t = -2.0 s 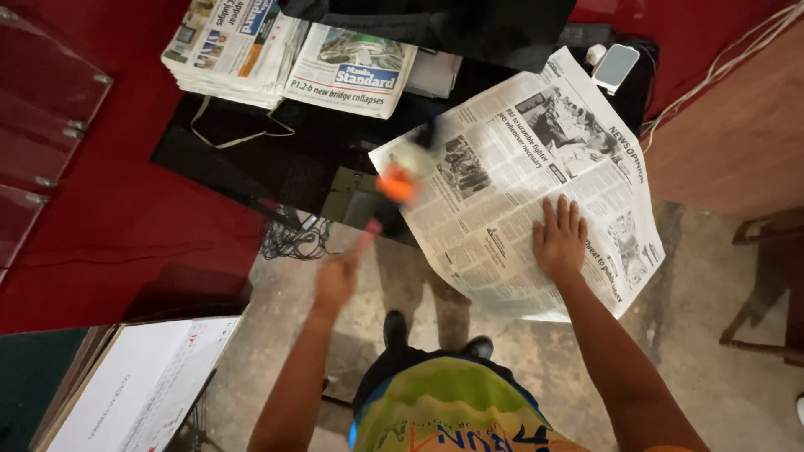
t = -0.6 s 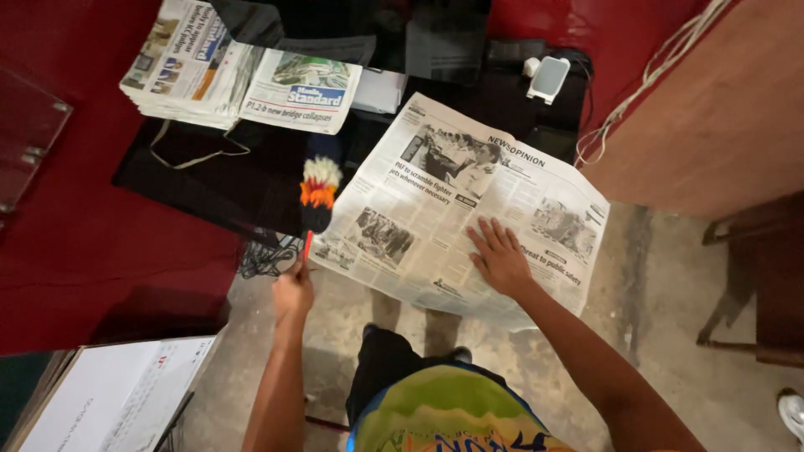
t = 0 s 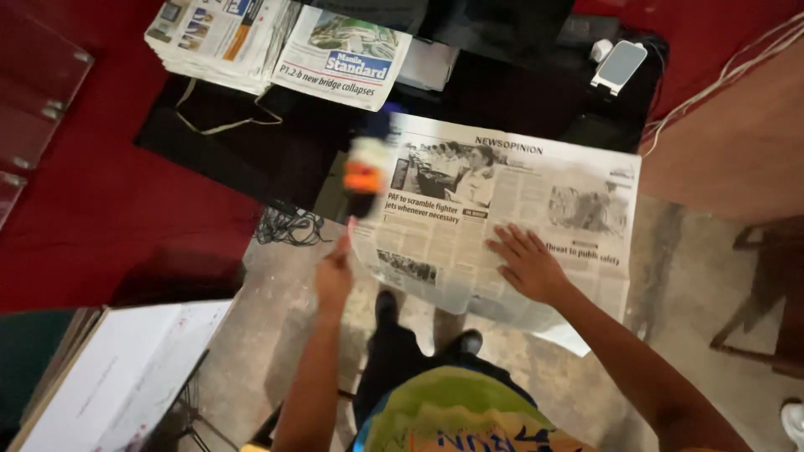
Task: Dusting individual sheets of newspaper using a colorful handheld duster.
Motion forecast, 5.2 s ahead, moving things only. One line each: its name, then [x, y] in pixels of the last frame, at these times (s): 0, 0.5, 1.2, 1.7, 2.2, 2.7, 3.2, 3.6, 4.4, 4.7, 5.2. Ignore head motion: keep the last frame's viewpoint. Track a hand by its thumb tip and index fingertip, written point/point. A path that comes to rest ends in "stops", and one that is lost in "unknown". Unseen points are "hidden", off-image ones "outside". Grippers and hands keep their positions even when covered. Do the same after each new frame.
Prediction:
multicolored feather duster: [363, 178] [479, 193] [497, 228] [462, 194] [565, 178] [484, 248] [478, 249] [522, 262] [636, 311] [490, 249] [488, 250]
open newspaper: [486, 232] [462, 216] [465, 224] [447, 226] [448, 230] [453, 208] [463, 206] [460, 204] [470, 213] [478, 216] [464, 229]
left hand: [344, 254]/[347, 245] [424, 273]/[435, 256] [428, 248]/[433, 214] [431, 245]/[430, 210] [433, 240]/[433, 205] [446, 225]/[427, 191] [449, 230]/[430, 195] [449, 228]/[432, 193] [458, 238]/[460, 205] [456, 242]/[460, 211] [442, 247]/[455, 217]
right hand: [501, 267]/[491, 239] [455, 241]/[456, 233] [491, 291]/[501, 274] [479, 260]/[481, 236] [574, 242]/[575, 224] [519, 311]/[516, 292] [549, 300]/[545, 296] [548, 335]/[545, 317] [601, 358]/[604, 355] [509, 318]/[508, 304] [523, 318]/[520, 308]

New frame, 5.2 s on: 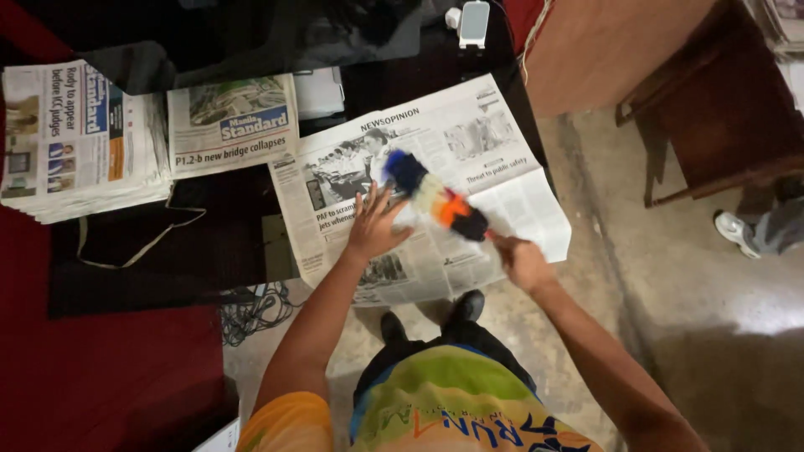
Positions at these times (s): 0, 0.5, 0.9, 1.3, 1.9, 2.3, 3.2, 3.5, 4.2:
multicolored feather duster: [450, 210] [538, 143] [446, 182] [426, 186] [428, 199] [442, 194] [597, 245] [516, 216] [597, 188]
open newspaper: [420, 203] [411, 209] [408, 200] [407, 203] [405, 211] [404, 208] [410, 183] [409, 188] [436, 193]
left hand: [412, 229]/[408, 196] [412, 225]/[396, 191] [418, 226]/[400, 190] [419, 227]/[399, 194] [413, 229]/[397, 199] [414, 221]/[397, 188] [424, 181]/[396, 154] [423, 188]/[399, 159] [448, 194]/[439, 159]
right hand: [511, 249]/[504, 243] [556, 199]/[555, 190] [488, 225]/[478, 212] [482, 220]/[476, 211] [486, 223]/[481, 218] [490, 239]/[484, 228] [593, 299]/[589, 287] [556, 278]/[551, 269] [569, 250]/[580, 251]

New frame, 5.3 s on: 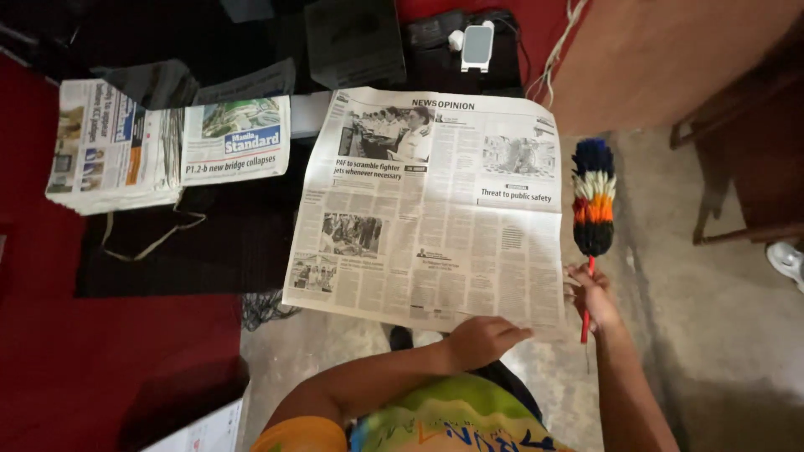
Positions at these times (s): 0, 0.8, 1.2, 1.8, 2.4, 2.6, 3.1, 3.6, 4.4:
multicolored feather duster: [593, 210] [585, 212] [589, 211] [610, 215] [595, 202] [596, 199] [473, 182] [370, 206] [380, 178]
open newspaper: [427, 210] [427, 203] [424, 208] [429, 226] [433, 227] [435, 231] [426, 215] [437, 206] [439, 208]
left hand: [509, 342]/[530, 332] [481, 267]/[482, 263] [394, 238]/[384, 223] [311, 303]/[284, 291] [363, 277]/[344, 246] [412, 243]/[401, 211] [437, 276]/[438, 261] [352, 284]/[348, 251] [359, 254]/[359, 223]
right hand: [571, 269]/[584, 276] [565, 261]/[559, 266] [544, 271]/[563, 277] [558, 277]/[579, 285] [565, 274]/[579, 274] [574, 272]/[584, 264] [454, 245]/[447, 246] [426, 226]/[425, 200] [432, 234]/[428, 209]

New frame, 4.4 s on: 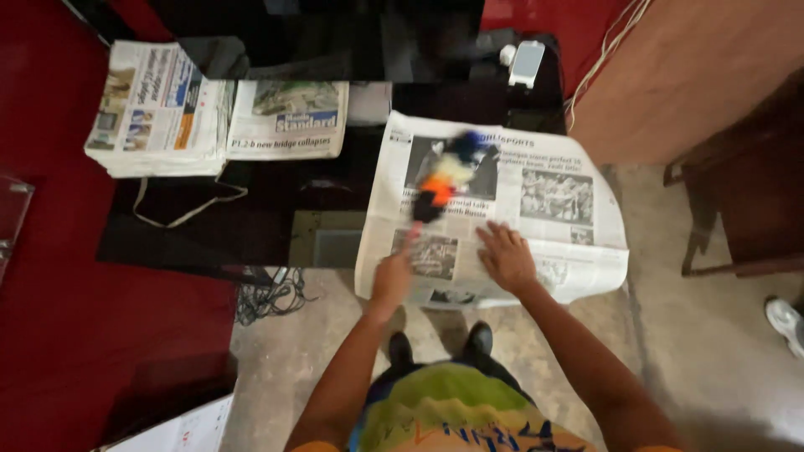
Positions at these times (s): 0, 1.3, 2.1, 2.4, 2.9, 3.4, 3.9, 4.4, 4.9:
multicolored feather duster: [436, 191] [480, 210] [430, 223] [378, 210] [458, 236] [362, 222] [341, 242] [456, 258] [421, 221]
open newspaper: [492, 226] [499, 212] [497, 213] [490, 211] [492, 207] stops
left hand: [406, 263]/[410, 232] [452, 289]/[454, 267] [393, 293]/[397, 281] [356, 294]/[361, 289] [410, 300]/[419, 268] [333, 291]/[337, 283] [326, 313]/[326, 292] [396, 319]/[405, 299] [382, 296]/[390, 270]
right hand: [483, 250]/[481, 226] [506, 216]/[511, 194] [516, 215]/[523, 184] stops

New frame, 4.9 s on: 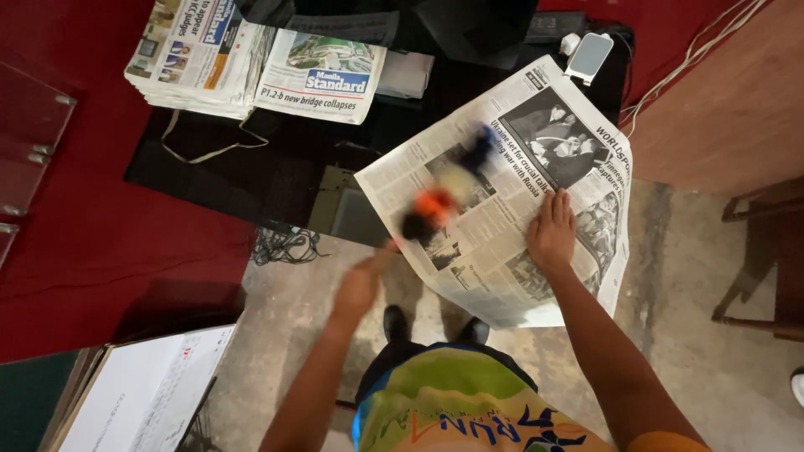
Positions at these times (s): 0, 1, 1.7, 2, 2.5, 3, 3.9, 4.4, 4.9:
multicolored feather duster: [435, 206] [505, 250] [504, 224] [490, 191] [501, 180] [527, 229] [546, 244] [483, 206] [528, 134]
open newspaper: [515, 205] [514, 204] [491, 209] [492, 207] [485, 210] [494, 232] [492, 229] [447, 214] [446, 207]
left hand: [377, 270]/[391, 248] [435, 296]/[452, 271] [445, 289]/[452, 261] [454, 268]/[453, 243] [476, 261]/[481, 235] [473, 264]/[479, 230] [468, 279]/[462, 244] [447, 246]/[445, 213] [456, 231]/[455, 198]
right hand: [538, 218]/[553, 190] [534, 217]/[551, 189] [514, 202]/[518, 174] [499, 203]/[498, 179] [484, 225]/[494, 223] [527, 280]/[534, 277] [541, 295]/[542, 291] [503, 258]/[500, 246] [537, 178]/[539, 174]

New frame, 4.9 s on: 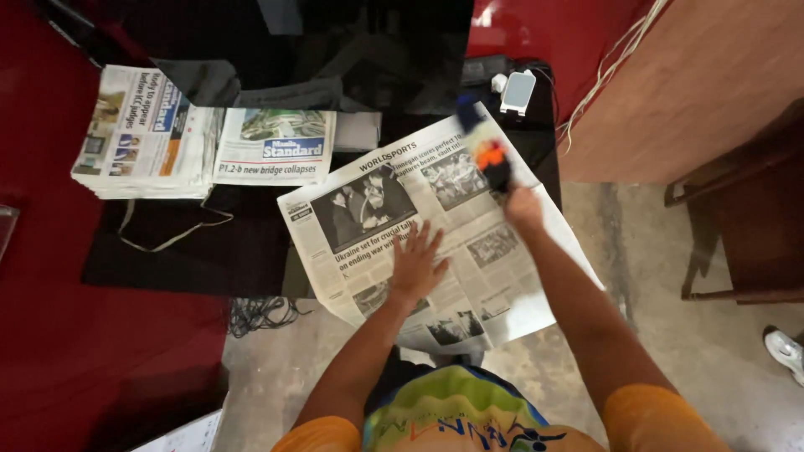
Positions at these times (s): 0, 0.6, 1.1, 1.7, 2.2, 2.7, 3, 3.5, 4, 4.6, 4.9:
multicolored feather duster: [490, 156] [552, 206] [621, 272] [653, 295] [628, 269] [552, 236] [605, 224] [585, 215] [477, 253] [512, 197] [586, 201]
open newspaper: [433, 239] [439, 233] [444, 230] [444, 231] [442, 231] [444, 236] [442, 232] [440, 232] [449, 251] stops
left hand: [449, 260]/[441, 228] [455, 256]/[443, 227] [447, 249]/[443, 222] [448, 248]/[439, 222] [446, 249]/[437, 222] [447, 250]/[430, 223] [446, 249]/[428, 223] [445, 251]/[428, 223] [448, 270]/[438, 239] stops
right hand: [508, 194]/[509, 190] [567, 254]/[570, 261] [667, 344]/[660, 342] [639, 343]/[636, 343] [619, 329]/[613, 335] [570, 293]/[569, 287] [601, 268]/[600, 271] [587, 268]/[588, 264] [523, 286]/[519, 277] [536, 239]/[533, 239] [592, 249]/[592, 249]

